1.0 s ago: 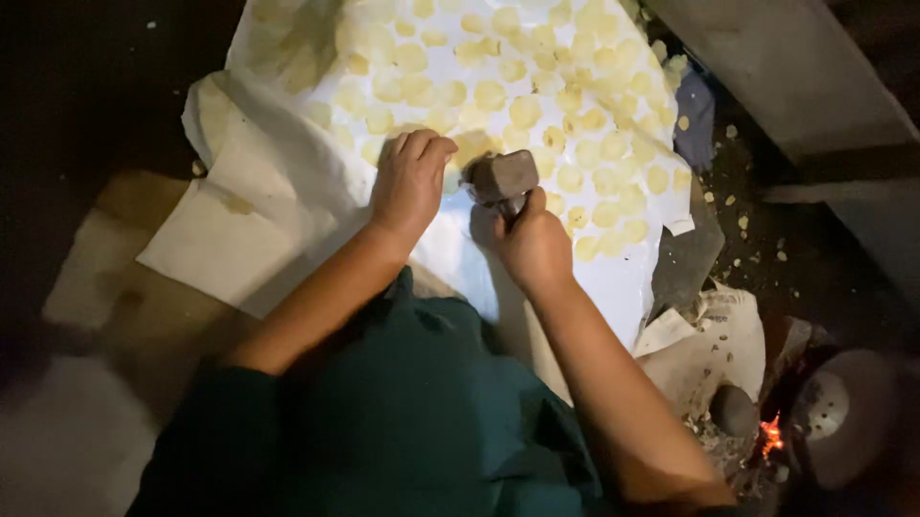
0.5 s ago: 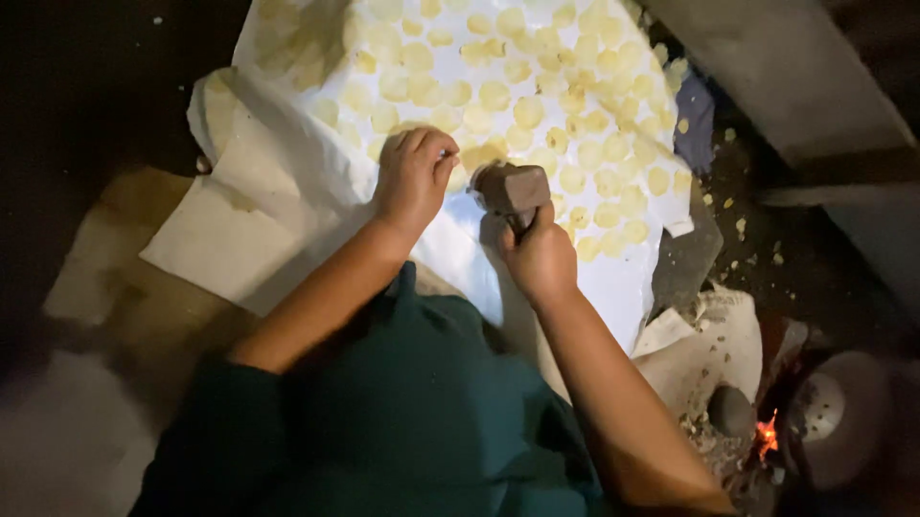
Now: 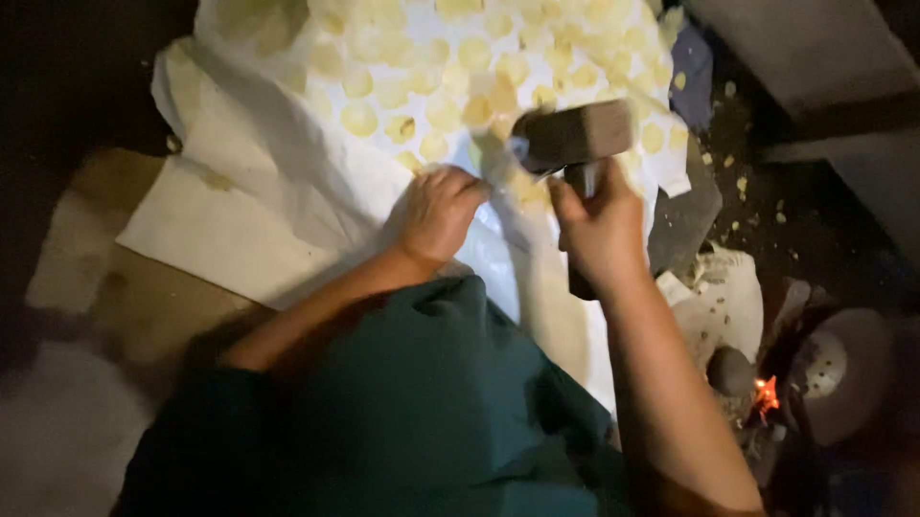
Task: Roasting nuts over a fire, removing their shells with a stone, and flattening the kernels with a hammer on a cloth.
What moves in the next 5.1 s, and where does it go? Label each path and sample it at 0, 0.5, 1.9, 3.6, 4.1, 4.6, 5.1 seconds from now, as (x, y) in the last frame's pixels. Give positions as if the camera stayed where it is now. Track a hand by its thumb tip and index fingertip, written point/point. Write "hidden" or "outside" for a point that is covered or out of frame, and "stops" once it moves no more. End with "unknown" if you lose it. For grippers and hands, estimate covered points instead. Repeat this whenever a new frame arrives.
metal hammer with dark handle: (575, 155) (519, 213) (508, 179) (526, 273) (519, 257) (573, 277) (575, 262)
white cloth sheet with yellow flattened kernels: (438, 115) (438, 115) (433, 150) (430, 148) (462, 147) (462, 147) (453, 148)
left hand: (472, 204)/(481, 192) (434, 165)/(435, 145) (303, 138)/(287, 99) unknown
right hand: (550, 197)/(572, 179) (514, 239)/(544, 219) (486, 212)/(521, 195) (689, 236)/(691, 244) (528, 296)/(548, 279) (564, 306)/(598, 284) (559, 303)/(594, 309)

